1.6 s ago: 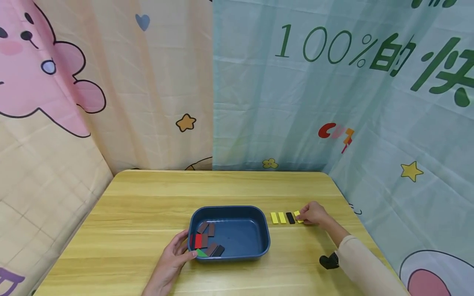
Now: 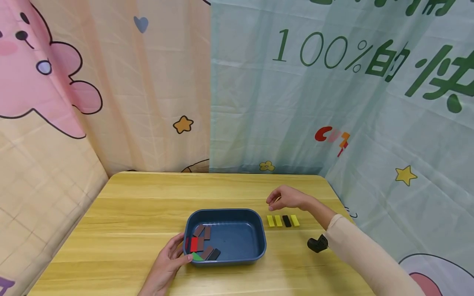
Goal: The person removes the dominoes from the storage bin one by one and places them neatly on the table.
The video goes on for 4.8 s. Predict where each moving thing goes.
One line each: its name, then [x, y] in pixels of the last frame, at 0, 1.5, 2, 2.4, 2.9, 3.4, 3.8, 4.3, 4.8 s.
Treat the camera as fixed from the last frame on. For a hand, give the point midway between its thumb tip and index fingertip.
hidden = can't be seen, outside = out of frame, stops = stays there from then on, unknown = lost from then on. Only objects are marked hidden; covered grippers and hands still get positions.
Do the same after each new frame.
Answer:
brown domino: [207, 252] [207, 252] [207, 252] [206, 252] [206, 251] [207, 238] [205, 230] [205, 222] [211, 218]
right hand: [267, 208] [208, 230] [202, 245] [206, 251] [207, 252] [205, 245] [204, 236] [205, 226] [210, 222]

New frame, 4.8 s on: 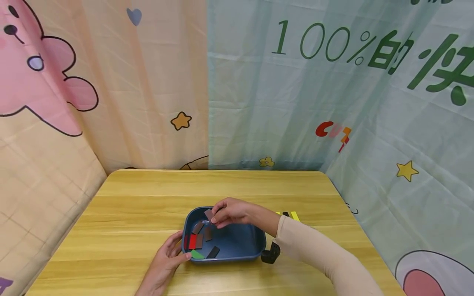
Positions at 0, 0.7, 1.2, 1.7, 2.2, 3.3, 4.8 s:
brown domino: [210, 215] [234, 213] [250, 213] [267, 218] [274, 233] stops
right hand: [210, 220] [234, 217] [251, 216] [268, 221] [274, 236] [276, 235] [246, 218]

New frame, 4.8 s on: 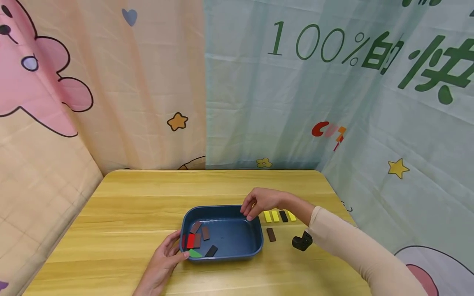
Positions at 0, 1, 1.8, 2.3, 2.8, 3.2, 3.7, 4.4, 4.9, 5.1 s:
black domino: [211, 252] [211, 252] [211, 252] [210, 250] [210, 249] [211, 242] [214, 230] [227, 213] [255, 208] [263, 214]
right hand: [243, 218] [213, 233] [206, 251] [206, 253] [208, 252] [211, 244] [210, 232] [226, 215] [253, 209] [262, 215]

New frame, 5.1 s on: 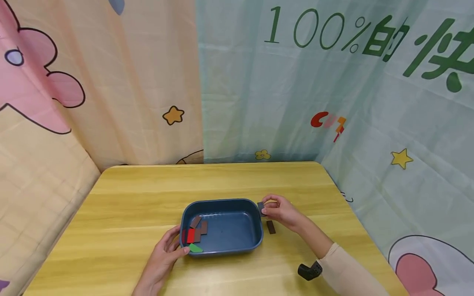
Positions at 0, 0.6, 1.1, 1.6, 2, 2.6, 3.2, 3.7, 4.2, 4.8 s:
black domino: [261, 209] [279, 223] [280, 226] stops
right hand: [261, 209] [277, 223] [279, 227] [281, 227] [280, 227] [274, 214] [251, 208] [229, 207] [218, 210] [202, 223]

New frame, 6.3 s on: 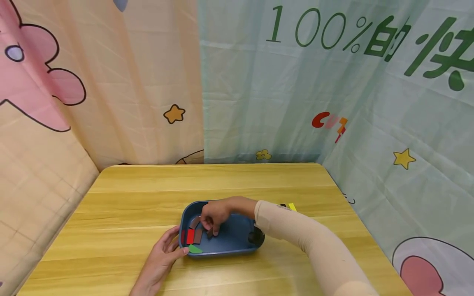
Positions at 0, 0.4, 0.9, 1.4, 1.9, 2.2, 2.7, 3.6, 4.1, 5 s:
brown domino: [210, 229] [210, 222] [212, 218] [222, 208] [238, 204] [248, 205] [270, 207] [291, 227] stops
right hand: [210, 233] [209, 228] [211, 222] [218, 211] [233, 209] [243, 209] [267, 211] [286, 225] [286, 226] [277, 215]

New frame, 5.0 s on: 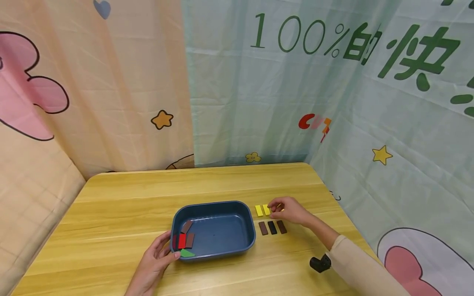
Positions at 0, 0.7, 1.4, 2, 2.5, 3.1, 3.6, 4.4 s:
right hand: [267, 213] [249, 208] [234, 213] [218, 216] [199, 225] [182, 232] stops

